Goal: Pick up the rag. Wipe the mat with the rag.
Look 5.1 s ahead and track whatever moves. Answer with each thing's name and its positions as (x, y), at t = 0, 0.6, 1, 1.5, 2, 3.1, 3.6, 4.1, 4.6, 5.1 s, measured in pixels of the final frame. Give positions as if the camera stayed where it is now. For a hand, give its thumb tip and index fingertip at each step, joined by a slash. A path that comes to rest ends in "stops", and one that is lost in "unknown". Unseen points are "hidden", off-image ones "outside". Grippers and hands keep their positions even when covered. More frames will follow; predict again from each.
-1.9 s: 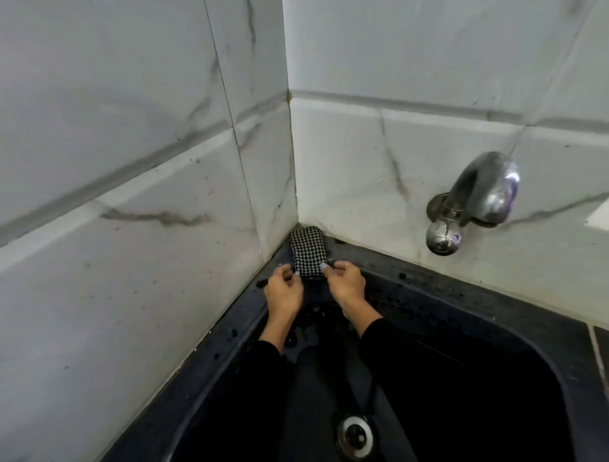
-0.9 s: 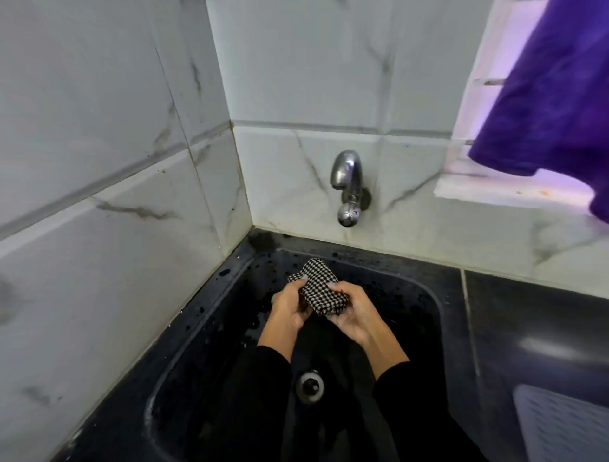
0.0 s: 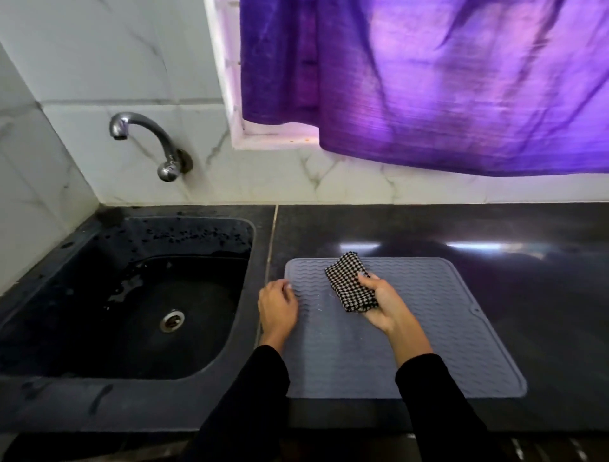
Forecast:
black-and-white checkered rag: (351, 283) (321, 298) (321, 288) (317, 294) (328, 282) (329, 282) (364, 270) (353, 276) (338, 280) (344, 279)
left hand: (290, 287)/(289, 286) (287, 296)/(283, 276) (288, 297)/(284, 276) (289, 298)/(284, 277) (289, 298)/(284, 277) (288, 284)/(283, 264) (290, 287)/(286, 269) stops
right hand: (357, 278)/(348, 268) (303, 326)/(312, 315) (321, 298)/(320, 281) (301, 312)/(318, 284) (335, 270)/(332, 261) (313, 293)/(331, 272) (372, 265)/(367, 266) (348, 292)/(354, 269) (340, 297)/(337, 275) (351, 280)/(345, 274)

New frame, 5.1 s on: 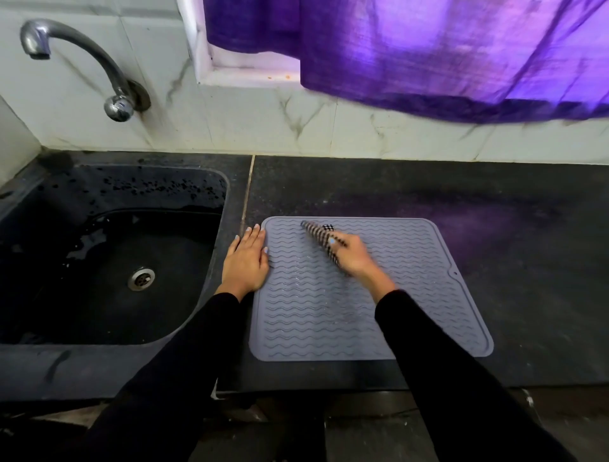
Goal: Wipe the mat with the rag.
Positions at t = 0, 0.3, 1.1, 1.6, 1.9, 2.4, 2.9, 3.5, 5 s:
black-and-white checkered rag: (324, 240) (325, 242) (351, 234) (374, 236) (370, 245) (375, 252) (381, 251) (424, 238) (415, 246)
left hand: (264, 248)/(260, 228) (264, 248)/(260, 227) (264, 247)/(260, 229) (264, 248)/(261, 229) (265, 248)/(261, 229) (265, 248)/(261, 230) (266, 247)/(262, 228) (266, 248)/(261, 229) (273, 237)/(262, 219)
right hand: (330, 241)/(324, 234) (334, 257)/(324, 236) (352, 244)/(356, 225) (380, 232)/(372, 228) (365, 255)/(373, 234) (384, 248)/(379, 239) (365, 263)/(384, 239) (431, 234)/(432, 226) (412, 260)/(418, 240)

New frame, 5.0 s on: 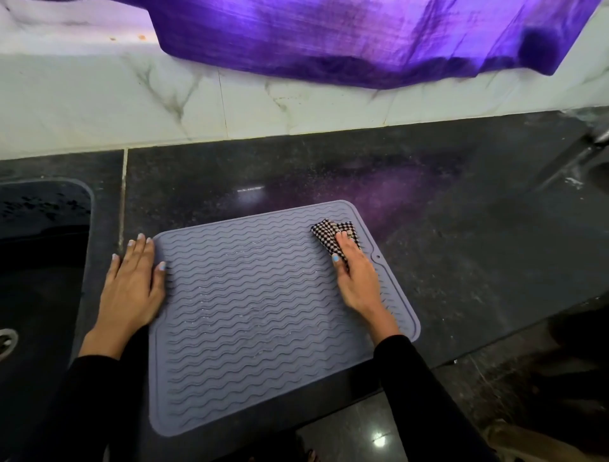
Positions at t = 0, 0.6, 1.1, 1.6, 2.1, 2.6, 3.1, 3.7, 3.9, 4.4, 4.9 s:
black-and-white checkered rag: (335, 238) (341, 239) (345, 233) (326, 218) (353, 211) (329, 213) (350, 213) (347, 227) (368, 227) (354, 257) (356, 268)
right hand: (334, 255)/(338, 230) (328, 258)/(343, 232) (350, 242)/(351, 228) (319, 234)/(333, 209) (358, 209)/(349, 203) (322, 228)/(335, 204) (351, 226)/(357, 211) (352, 231)/(346, 224) (371, 243)/(378, 224) (353, 273)/(360, 249) (349, 284)/(362, 258)

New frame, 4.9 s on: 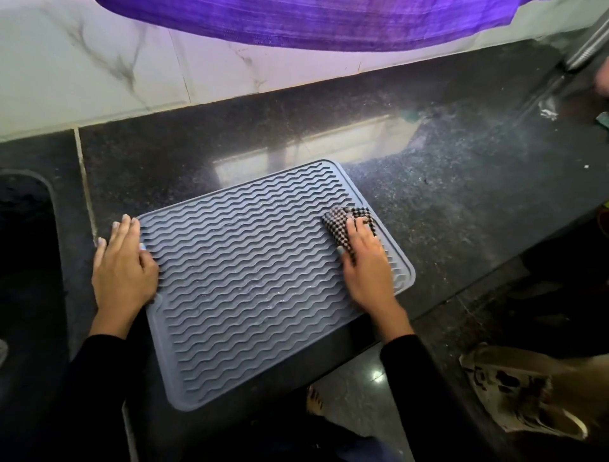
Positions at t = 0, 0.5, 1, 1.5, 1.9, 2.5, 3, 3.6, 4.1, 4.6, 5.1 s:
black-and-white checkered rag: (348, 227) (368, 228) (335, 227) (345, 222) (295, 244) (303, 251) (328, 236) (238, 311) (234, 295) (257, 278) (196, 307)
left hand: (141, 247)/(131, 219) (137, 251)/(132, 220) (137, 250)/(131, 218) (135, 275)/(121, 246) (150, 299)/(124, 276) (148, 301)/(124, 277) (146, 300)/(125, 276) (146, 300)/(123, 276) (146, 303)/(122, 277) (145, 303)/(124, 276) (144, 308)/(125, 277)
right hand: (343, 243)/(353, 216) (376, 227)/(366, 218) (322, 252)/(338, 217) (348, 221)/(349, 205) (290, 265)/(297, 228) (298, 267)/(302, 233) (334, 230)/(316, 228) (244, 338)/(229, 305) (223, 322)/(231, 283) (257, 267)/(243, 265) (194, 334)/(195, 300)

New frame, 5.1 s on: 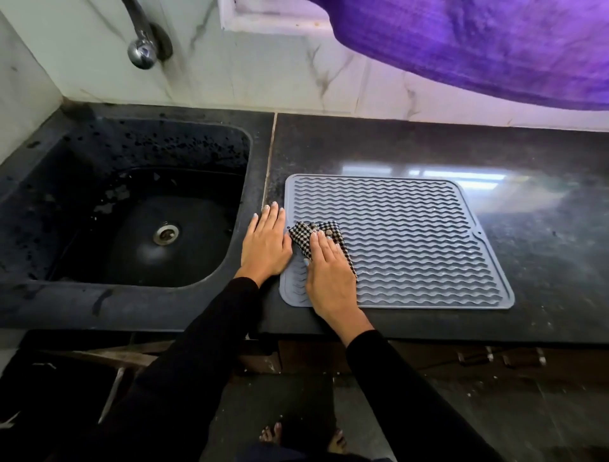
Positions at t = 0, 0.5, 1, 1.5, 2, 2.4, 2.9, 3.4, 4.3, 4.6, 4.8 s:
black-and-white checkered rag: (318, 242) (329, 211) (316, 246) (324, 237) (355, 222) (311, 237) (356, 208) (310, 228) (356, 228) (396, 207) (381, 238)
right hand: (310, 258)/(317, 239) (329, 232)/(328, 203) (317, 231)/(330, 232) (308, 247)/(330, 232) (362, 215)/(352, 220) (304, 258)/(317, 232) (358, 206)/(356, 200) (311, 249)/(309, 224) (372, 244)/(360, 230) (411, 223)/(402, 209) (379, 256)/(378, 233)

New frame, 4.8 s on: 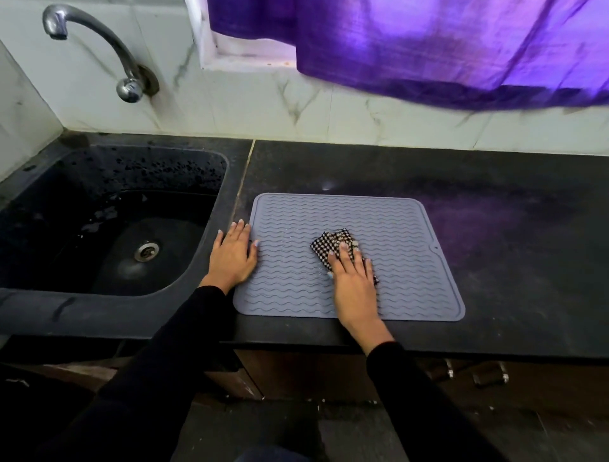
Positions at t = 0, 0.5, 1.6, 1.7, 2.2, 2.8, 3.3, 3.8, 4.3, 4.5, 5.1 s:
black-and-white checkered rag: (336, 251) (385, 227) (324, 234) (323, 233) (335, 203) (293, 220) (267, 227) (276, 217) (263, 250) (287, 244) (262, 255)
left hand: (255, 240)/(245, 223) (248, 236)/(238, 220) (247, 233)/(243, 216) (246, 234)/(246, 217) (245, 234)/(246, 217) (245, 233)/(246, 217) (245, 234)/(242, 215) stops
right hand: (333, 268)/(333, 245) (391, 226)/(389, 218) (315, 246)/(320, 225) (317, 246)/(322, 225) (336, 205)/(339, 194) (298, 221)/(297, 215) (260, 245)/(268, 223) (280, 224)/(277, 216) (259, 267)/(258, 245) (291, 241)/(288, 229) (268, 276)/(258, 253)

